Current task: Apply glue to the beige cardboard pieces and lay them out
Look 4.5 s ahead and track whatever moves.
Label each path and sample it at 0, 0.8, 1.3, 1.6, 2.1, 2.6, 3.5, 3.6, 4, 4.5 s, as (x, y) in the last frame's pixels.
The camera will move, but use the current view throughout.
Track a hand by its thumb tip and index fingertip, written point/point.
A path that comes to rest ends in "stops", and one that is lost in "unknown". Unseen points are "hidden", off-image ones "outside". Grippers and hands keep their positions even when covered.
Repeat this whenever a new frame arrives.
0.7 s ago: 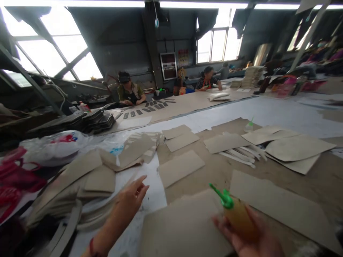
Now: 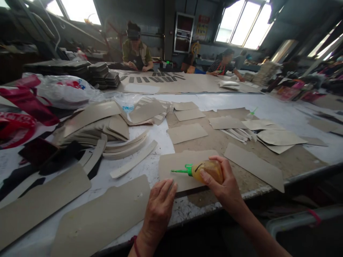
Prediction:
glue bottle with green nozzle: (206, 172) (196, 171) (196, 174) (208, 176) (253, 176) (246, 168) (254, 173) (256, 177) (215, 172) (197, 165)
left hand: (169, 194)/(178, 185) (169, 193)/(175, 185) (169, 193)/(176, 186) (169, 194)/(176, 185) (169, 195)/(181, 186) (167, 196)/(181, 187) (166, 197)/(182, 190) (167, 200)/(184, 191) (175, 201)/(186, 194) (176, 203)/(185, 194)
right hand: (201, 172)/(210, 161) (191, 171)/(198, 159) (191, 173)/(198, 160) (204, 175)/(211, 162) (247, 173)/(258, 165) (241, 167)/(250, 159) (247, 171)/(256, 162) (254, 174)/(260, 166) (211, 172)/(218, 160) (192, 165)/(199, 153)

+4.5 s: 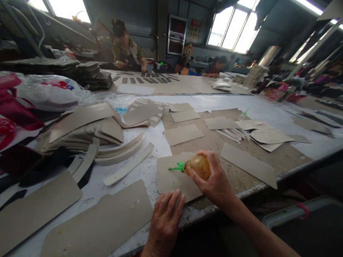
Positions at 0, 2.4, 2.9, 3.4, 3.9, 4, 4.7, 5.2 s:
glue bottle with green nozzle: (196, 167) hidden hidden (204, 187) (220, 178) (217, 176) (200, 171) (195, 170)

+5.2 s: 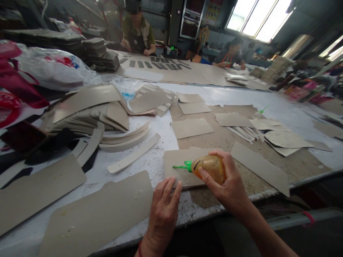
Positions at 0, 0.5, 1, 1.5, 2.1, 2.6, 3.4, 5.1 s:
glue bottle with green nozzle: (207, 169) (214, 170) (271, 182) (270, 178) (263, 179) (270, 180) (200, 166) (235, 165)
long beige cardboard panel with tab: (192, 166) (192, 166) (192, 166) (192, 166) (192, 166) (192, 166) (195, 171) (200, 172)
left hand: (172, 193)/(181, 185) (171, 193)/(182, 185) (192, 195)/(199, 185) (188, 191)/(199, 184) (186, 192)/(201, 184) (187, 197)/(199, 188) (193, 205)/(199, 193) (182, 199)/(198, 191)
right hand: (203, 168)/(210, 155) (212, 169)/(221, 157) (267, 178)/(276, 172) (261, 174)/(273, 166) (256, 176)/(266, 167) (264, 175)/(272, 168) (195, 165)/(203, 153) (232, 162)/(239, 153)

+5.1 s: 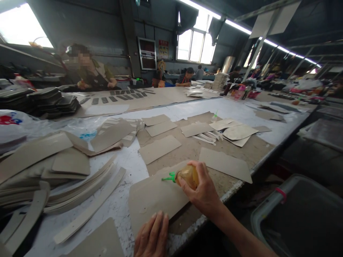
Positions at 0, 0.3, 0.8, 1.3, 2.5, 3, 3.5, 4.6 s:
glue bottle with green nozzle: (187, 178) (207, 172) (199, 172) (202, 175) hidden hidden (208, 172) outside
long beige cardboard panel with tab: (163, 194) (163, 194) (163, 194) (163, 194) (173, 199) (127, 207) (92, 206) (173, 194)
left hand: (154, 237)/(168, 218) (151, 235)/(152, 224) (139, 223)/(130, 224) (139, 224)/(129, 226) (137, 224)/(140, 229) (44, 249)/(83, 213) outside/(16, 237) (171, 150)/(175, 154)
right hand: (184, 176)/(189, 165) (204, 167)/(209, 162) (193, 171)/(200, 162) (202, 170)/(206, 165) unknown

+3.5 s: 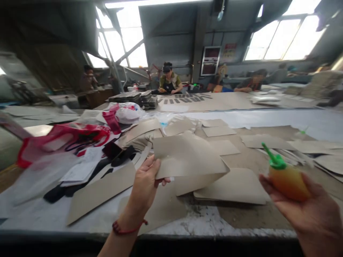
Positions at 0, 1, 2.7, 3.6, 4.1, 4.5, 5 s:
glue bottle with green nozzle: (288, 182) (241, 228) (238, 183) (263, 181) (236, 178) (234, 179) (227, 177)
long beige cardboard panel with tab: (190, 158) (247, 176) (132, 157) stops
long beige cardboard panel with tab: (233, 187) (233, 187) (211, 184) (220, 183) stops
left hand: (166, 158)/(165, 155) (256, 142)/(264, 144) unknown
right hand: (302, 175)/(296, 173) (245, 220)/(232, 207) (239, 176)/(236, 175) (265, 173)/(261, 172) (231, 177)/(238, 169) (228, 178)/(234, 169) (223, 177)/(228, 166)

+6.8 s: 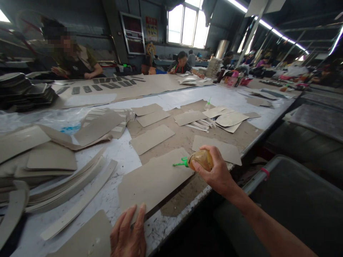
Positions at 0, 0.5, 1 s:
glue bottle with green nozzle: (200, 161) (200, 161) (205, 167)
long beige cardboard panel with tab: (156, 181) (156, 181) (166, 180)
left hand: (135, 224)/(142, 209) (134, 224)/(142, 209) (145, 226)/(157, 207)

